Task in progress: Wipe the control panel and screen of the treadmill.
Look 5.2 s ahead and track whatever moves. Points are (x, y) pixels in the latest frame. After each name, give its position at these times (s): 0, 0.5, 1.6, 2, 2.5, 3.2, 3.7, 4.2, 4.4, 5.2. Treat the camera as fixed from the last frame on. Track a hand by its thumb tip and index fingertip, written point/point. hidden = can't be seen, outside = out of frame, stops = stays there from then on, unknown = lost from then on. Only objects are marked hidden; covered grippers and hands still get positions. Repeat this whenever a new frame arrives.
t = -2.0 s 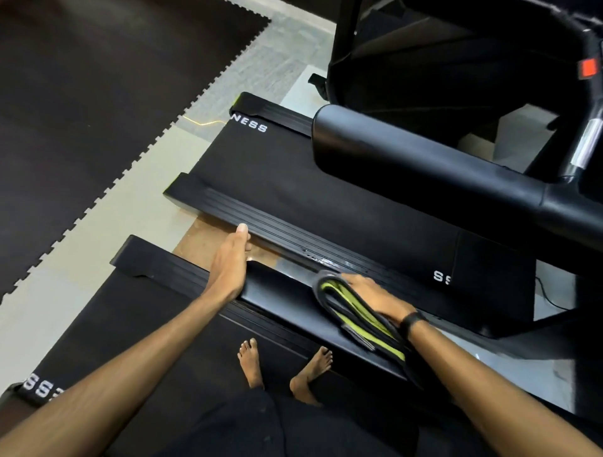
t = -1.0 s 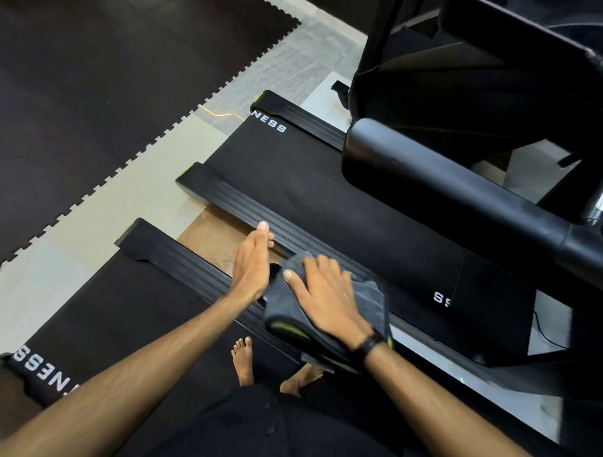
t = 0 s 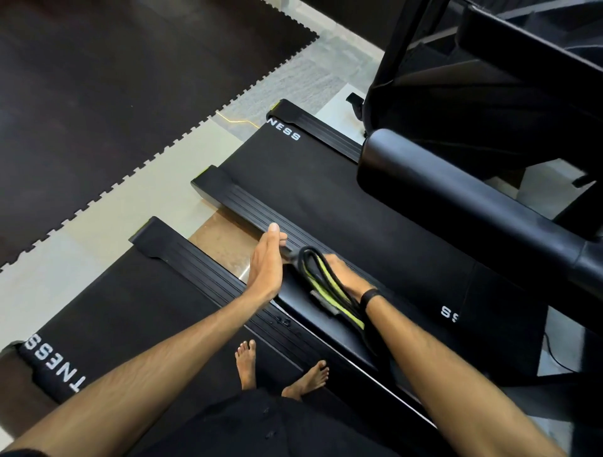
gray and green microfiber cloth: (337, 294) (323, 294) (371, 327) (351, 305) (334, 301) (336, 309) (363, 331) (448, 391) (432, 378) (408, 366)
left hand: (272, 225)/(290, 238) (265, 223)/(288, 238) (272, 225)/(290, 237) (284, 231)/(290, 247) (287, 230)/(292, 249) (288, 231)/(296, 248) (306, 237)/(304, 248) (371, 287)/(358, 282) (375, 292)/(358, 284) (378, 295)/(359, 289)
right hand: (314, 267)/(312, 276) (293, 249)/(301, 271) (332, 282)/(342, 292) (338, 277)/(337, 293) (299, 253)/(309, 271) (307, 257)/(317, 279) (328, 301)/(345, 307) (419, 346)/(418, 344) (388, 355)/(396, 340) (380, 311)/(385, 329)

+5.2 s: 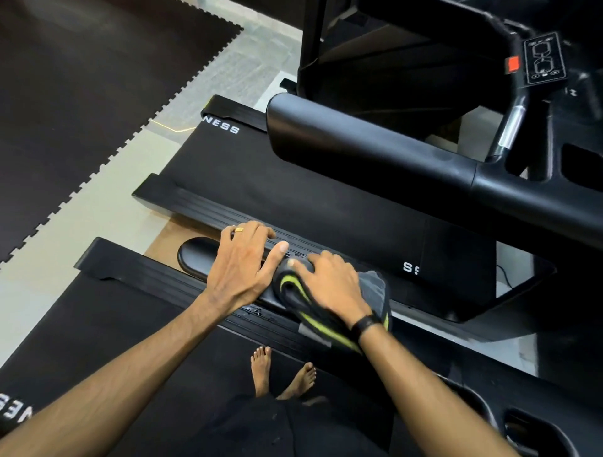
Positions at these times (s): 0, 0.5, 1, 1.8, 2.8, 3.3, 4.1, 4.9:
gray and green microfiber cloth: (332, 303) (417, 331) (438, 339) (549, 390) (536, 395) outside (571, 395) (484, 373)
left hand: (279, 240)/(271, 242) (291, 244)/(283, 244) (396, 275)/(378, 274) (430, 284)/(407, 291) (487, 329)/(473, 328) (567, 362)/(543, 357) (567, 338)/(545, 341) (493, 283)/(478, 292)
right hand: (296, 259)/(310, 277) (376, 315)/(386, 301) (418, 303)/(419, 316) (514, 339)/(518, 354) (498, 343)/(506, 351) outside (538, 352)/(541, 370) (464, 348)/(467, 351)

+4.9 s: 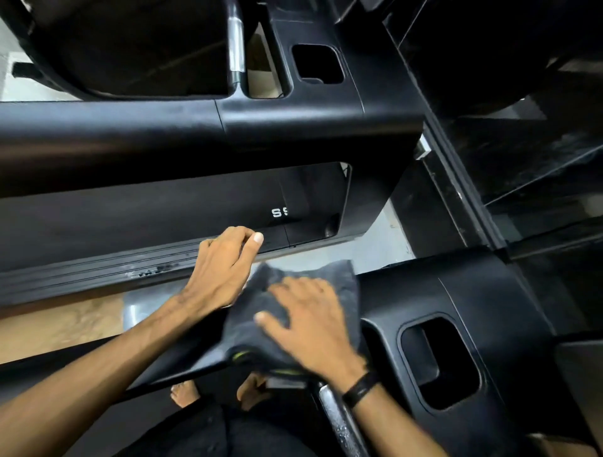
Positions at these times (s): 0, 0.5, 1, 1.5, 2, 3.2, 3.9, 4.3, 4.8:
gray and green microfiber cloth: (294, 316) (287, 306) (367, 276) (214, 322) (296, 301) outside outside outside outside
left hand: (256, 233)/(259, 245) (254, 248)/(254, 263) (247, 253)/(246, 270) (162, 264)/(166, 286) (123, 292)/(123, 316) outside outside outside outside/(29, 368)
right hand: (264, 309)/(280, 302) (243, 303)/(263, 306) (327, 266)/(344, 271) (147, 328)/(163, 318) (258, 289)/(282, 284) outside outside outside outside

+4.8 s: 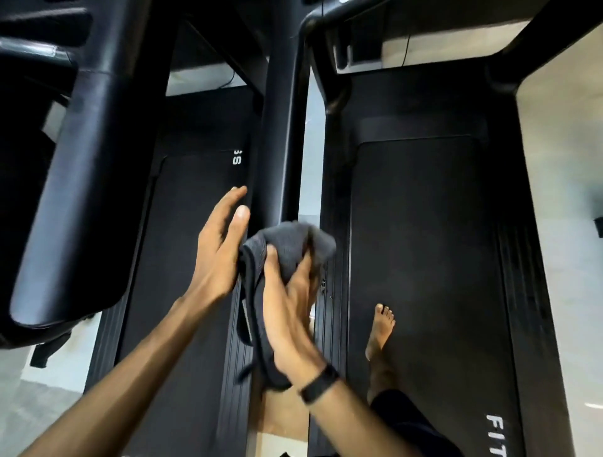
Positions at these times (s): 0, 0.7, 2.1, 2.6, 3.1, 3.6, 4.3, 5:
gray and green microfiber cloth: (281, 287) (298, 208) (304, 219) (314, 168) (315, 99) outside (356, 4) (362, 1)
left hand: (244, 210)/(247, 191) (275, 197)/(261, 172) (284, 122)/(279, 101) (267, 93)/(284, 97) (262, 34)/(277, 36) (258, 30)/(269, 33) (266, 2)/(267, 9) outside/(284, 7)
right hand: (272, 247)/(300, 238) (311, 176)/(306, 177) (312, 162)/(298, 183) (321, 126)/(310, 139) (316, 76)/(323, 78) outside (331, 34)/(329, 10) (336, 31)/(330, 8)

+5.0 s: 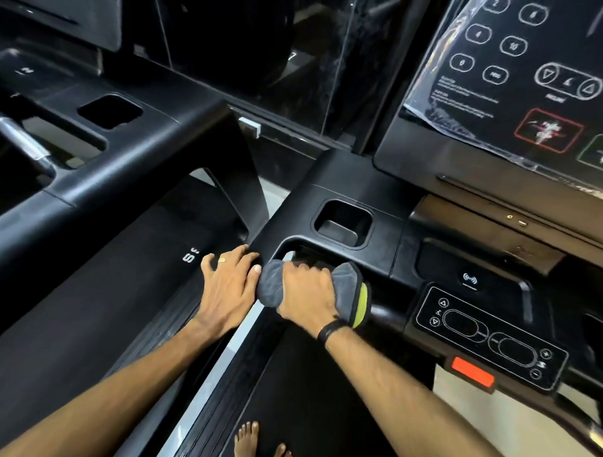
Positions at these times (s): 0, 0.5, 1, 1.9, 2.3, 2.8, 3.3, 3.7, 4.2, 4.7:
gray and green microfiber cloth: (316, 290) (375, 305) (347, 301) (348, 299) (372, 308) (373, 209) (328, 234) (390, 257) (399, 248) (370, 192)
left hand: (252, 263)/(254, 257) (254, 270)/(253, 257) (248, 263)/(252, 252) (244, 266)/(248, 256) (249, 261)/(252, 253) (253, 262)/(253, 247) (274, 257)/(272, 238) (320, 236)/(314, 222) (319, 206)/(315, 198) (303, 194)/(301, 185)
right hand: (285, 299)/(290, 278) (338, 318)/(344, 285) (307, 315)/(316, 282) (324, 310)/(327, 283) (324, 322)/(348, 281) (324, 204)/(344, 171) (308, 260)/(297, 215) (370, 294)/(357, 247) (364, 250)/(365, 219) (349, 174)/(364, 158)

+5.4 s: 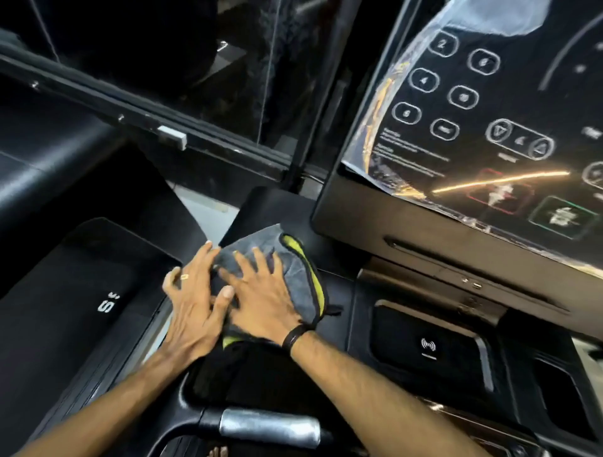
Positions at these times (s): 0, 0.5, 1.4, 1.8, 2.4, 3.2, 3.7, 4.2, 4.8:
gray and green microfiber cloth: (271, 283) (296, 335) (461, 338) (502, 357) (404, 324) (505, 369) (516, 378) (522, 382) (527, 363)
left hand: (226, 280)/(216, 247) (248, 293)/(251, 271) (363, 313)/(351, 289) (361, 312)/(346, 286) (352, 307)/(339, 290) (358, 315)/(343, 307) (354, 312)/(341, 306) (386, 321)/(370, 302) (476, 341)/(465, 329)
right hand: (224, 299)/(222, 267) (270, 350)/(259, 312) (427, 340)/(427, 296) (471, 345)/(485, 312) (370, 353)/(358, 302) (466, 393)/(461, 349) (475, 380)/(484, 339) (485, 377)/(499, 344) (500, 334)/(507, 316)

